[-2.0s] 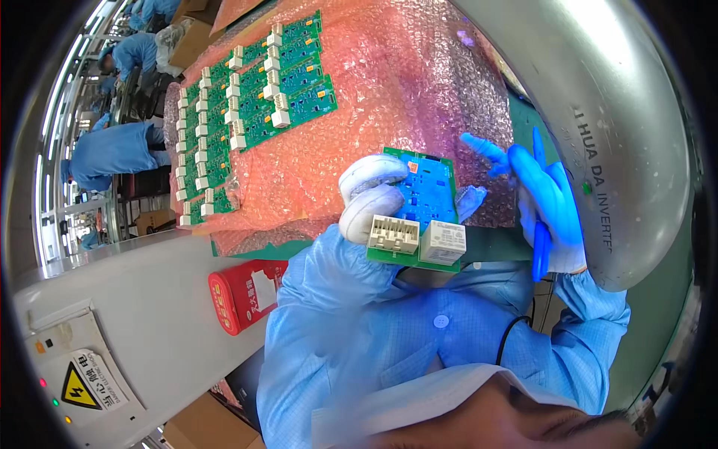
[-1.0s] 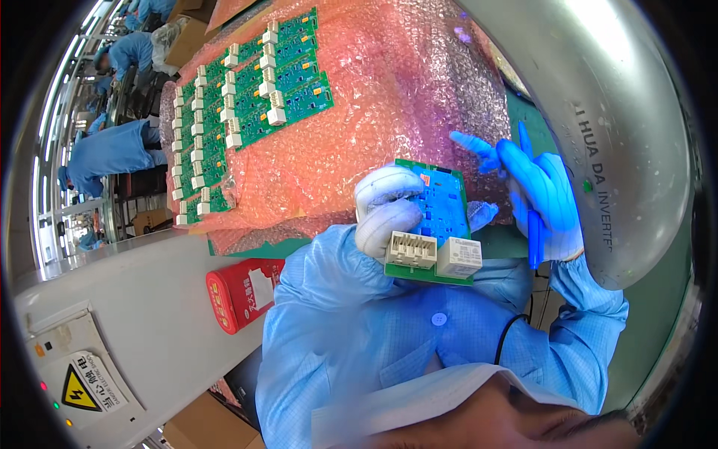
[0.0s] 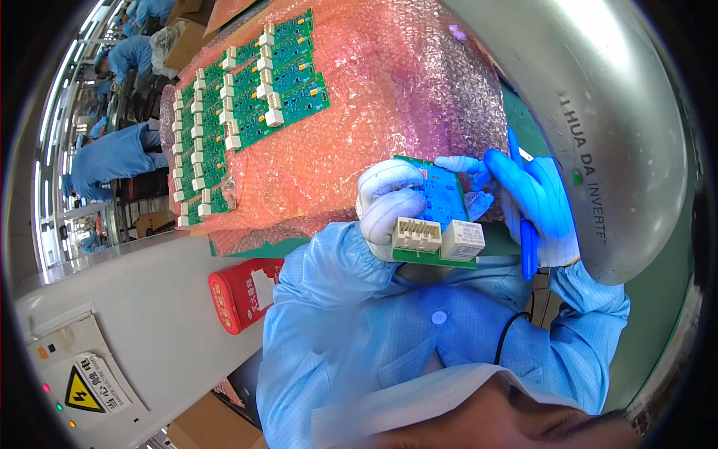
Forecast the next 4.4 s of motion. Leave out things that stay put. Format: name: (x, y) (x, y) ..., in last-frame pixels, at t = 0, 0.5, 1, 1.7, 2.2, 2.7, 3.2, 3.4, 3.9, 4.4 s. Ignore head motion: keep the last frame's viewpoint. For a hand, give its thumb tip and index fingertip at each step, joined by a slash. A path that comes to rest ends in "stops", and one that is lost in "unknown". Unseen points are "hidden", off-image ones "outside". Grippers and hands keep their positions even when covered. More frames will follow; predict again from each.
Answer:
green circuit board with white connectors: (436, 211) (425, 219) (420, 220) (397, 136) (412, 135) (404, 126) (408, 133) (378, 163) (400, 214) (406, 220)
blue pen: (524, 204) (529, 200) (537, 200) (552, 193) (550, 200) (538, 201) (535, 207) (544, 213) (531, 226) (533, 215)
metal tweezers with cloth-wrapped end: (479, 171) (484, 159) (490, 159) (503, 148) (498, 149) (485, 151) (489, 147) (504, 147) (486, 183) (489, 176)
left hand: (469, 193)/(423, 198) (454, 195)/(455, 193) (459, 201)/(411, 198) (367, 132)/(389, 88) (374, 117)/(408, 99) (360, 108)/(403, 102) (378, 124)/(410, 101) (433, 171)/(347, 106) (449, 213)/(428, 172) (420, 228)/(408, 183)
right hand: (480, 162)/(464, 146) (501, 146)/(482, 167) (507, 148)/(486, 166) (537, 172)/(510, 154) (537, 168)/(521, 131) (552, 136)/(538, 121) (527, 137)/(515, 138) (557, 120)/(530, 116) (502, 207)/(492, 185) (501, 188)/(477, 186)

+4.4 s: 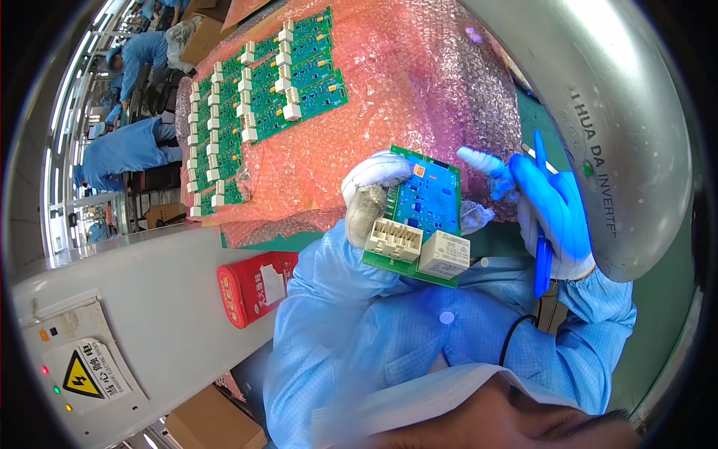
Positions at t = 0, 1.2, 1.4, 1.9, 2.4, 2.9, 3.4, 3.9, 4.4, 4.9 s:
green circuit board with white connectors: (418, 216) (432, 225) (436, 224) (441, 224) (436, 222) (433, 223) (441, 223) (451, 227) (461, 234) (458, 250)
blue pen: (544, 214) (533, 213) (528, 214) (540, 212) (549, 211) (545, 207) (542, 208) (533, 212) (568, 242) (545, 257)
metal tweezers with cloth-wrapped end: (501, 175) (490, 182) (486, 184) (498, 183) (504, 180) (498, 175) (497, 173) (490, 170) (526, 176) (496, 219)
left hand: (433, 223)/(421, 179) (408, 214)/(401, 177) (420, 222)/(417, 190) (403, 209)/(411, 184) (394, 210)/(410, 184) (382, 212)/(415, 176) (390, 202)/(437, 190) (426, 228)/(436, 193) (483, 245)/(481, 261) (469, 256)/(486, 284)
right hand: (513, 187)/(489, 185) (508, 169)/(497, 202) (505, 171)/(498, 180) (518, 166)/(498, 183) (531, 186)/(518, 183) (521, 171)/(506, 176) (516, 172)/(505, 200) (518, 160)/(491, 178) (549, 169)/(526, 173) (521, 207)/(509, 204)

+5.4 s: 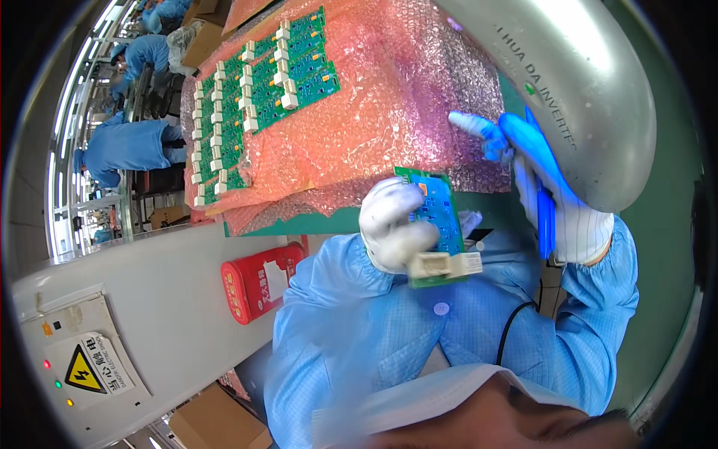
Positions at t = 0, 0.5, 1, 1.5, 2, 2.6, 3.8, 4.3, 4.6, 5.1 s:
green circuit board with white connectors: (435, 227) (410, 254) (415, 259) (414, 258) (415, 257) (415, 259) (415, 258) (416, 260) (415, 257) (411, 213)
blue pen: (543, 190) (487, 243) (476, 253) (474, 252) (475, 251) (478, 251) (471, 248) (480, 251) (484, 248) (564, 184)
metal tweezers with cloth-wrapped end: (492, 135) (454, 222) (444, 234) (444, 232) (445, 229) (447, 233) (438, 230) (449, 233) (454, 228) (519, 126)
left hand: (462, 226)/(443, 224) (447, 249)/(397, 239) (446, 251)/(401, 246) (449, 252)/(404, 245) (448, 247)/(399, 243) (448, 249)/(400, 244) (448, 244)/(402, 244) (449, 252)/(401, 248) (446, 248)/(400, 245) (478, 224)/(399, 183)
right hand: (523, 137)/(506, 135) (491, 241)/(460, 212) (476, 248)/(448, 224) (473, 245)/(449, 223) (475, 244)/(453, 220) (478, 245)/(450, 221) (473, 246)/(445, 220) (477, 246)/(451, 220) (483, 245)/(459, 217) (544, 158)/(540, 127)

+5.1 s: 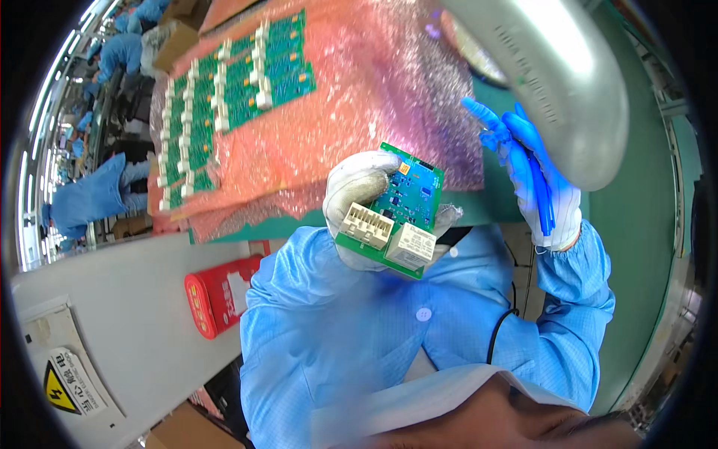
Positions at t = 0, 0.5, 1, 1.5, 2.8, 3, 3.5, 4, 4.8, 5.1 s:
green circuit board with white connectors: (396, 209) (416, 145) (415, 86) (423, 93) (421, 98) (408, 134) (432, 166) hidden hidden hidden
green circuit board with white connectors: (237, 108) (237, 108) (237, 108) (237, 108) (237, 108) (237, 108) (237, 108) (237, 108) (225, 110) (219, 111)
blue pen: (538, 180) (547, 204) (554, 225) (541, 227) hidden hidden hidden hidden (482, 139) (349, 102)
metal tweezers with cloth-wrapped end: (495, 127) (488, 127) (491, 124) (485, 137) hidden hidden hidden (466, 107) stops
left hand: (460, 219)/(388, 176) (465, 161)/(414, 97) (390, 78)/(411, 62) (393, 75)/(429, 72) (407, 87)/(428, 80) (452, 142)/(433, 96) (476, 191)/(465, 133) (496, 189)/(490, 125) (257, 91)/(246, 82) (273, 105)/(266, 103)
right hand: (518, 157)/(515, 127) (531, 151)/(536, 117) (535, 160)/(529, 123) (514, 179)/(505, 139) (519, 182)/(525, 138) (497, 205)/(493, 151) (541, 141)/(540, 109) (561, 136)/(561, 118) (459, 131)/(461, 104) (343, 119)/(319, 85)

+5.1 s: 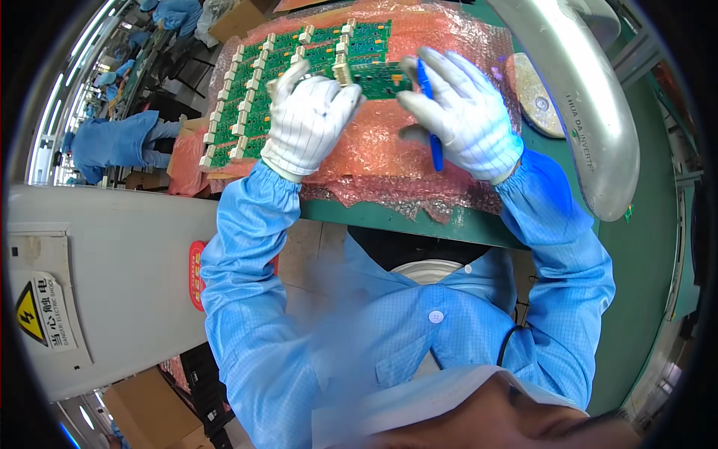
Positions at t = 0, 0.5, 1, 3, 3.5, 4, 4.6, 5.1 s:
green circuit board with white connectors: (374, 80) (445, 125) (487, 147) (493, 164) (495, 172) (489, 179) (487, 181) (499, 156)
green circuit board with white connectors: (303, 86) (395, 125) (396, 107) (404, 101) stops
blue pen: (430, 116) (494, 133) (552, 171) (568, 233) (551, 217) (558, 180) (555, 183) (555, 169)
left hand: (356, 98)/(352, 94) (404, 122)/(383, 114) (396, 92)/(389, 80) (485, 172)/(487, 133) (492, 171)/(501, 146) (482, 176)/(500, 142) (490, 178)/(491, 132) (479, 157)/(472, 113)
right hand: (417, 128)/(412, 94) (462, 120)/(470, 108) (515, 147)/(517, 140) (549, 203)/(552, 194) (526, 212)/(526, 198) (545, 159)/(534, 150) (536, 169)/(532, 152) (554, 172)/(558, 152)

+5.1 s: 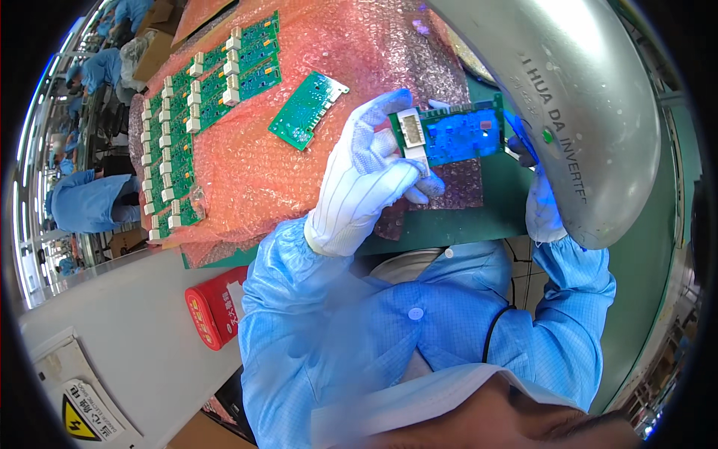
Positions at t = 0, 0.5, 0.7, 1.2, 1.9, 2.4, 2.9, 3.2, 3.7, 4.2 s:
green circuit board with white connectors: (307, 110) (307, 110) (307, 110) (307, 110) (304, 116) (431, 126) (452, 134) (450, 132) (448, 131) (443, 152)
blue pen: (524, 138) (596, 253) (596, 253) (617, 242) (660, 159) (623, 140) (508, 109) (506, 108) (534, 162) (551, 209)
left hand: (411, 163)/(393, 96) (411, 176)/(400, 102) (409, 177)/(401, 102) (409, 174)/(400, 105) (322, 144)/(291, 104) (406, 175)/(383, 88) (432, 186)/(402, 88) (428, 181)/(397, 86) (400, 155)/(399, 92) (413, 173)/(417, 126)
right hand: (523, 144)/(525, 113) (524, 133)/(528, 103) (524, 132)/(528, 103) (542, 140)/(545, 113) (647, 141)/(648, 130) (546, 132)/(554, 97) (516, 128)/(514, 92) (520, 134)/(510, 98) (526, 148)/(521, 114) (550, 169)/(534, 163)

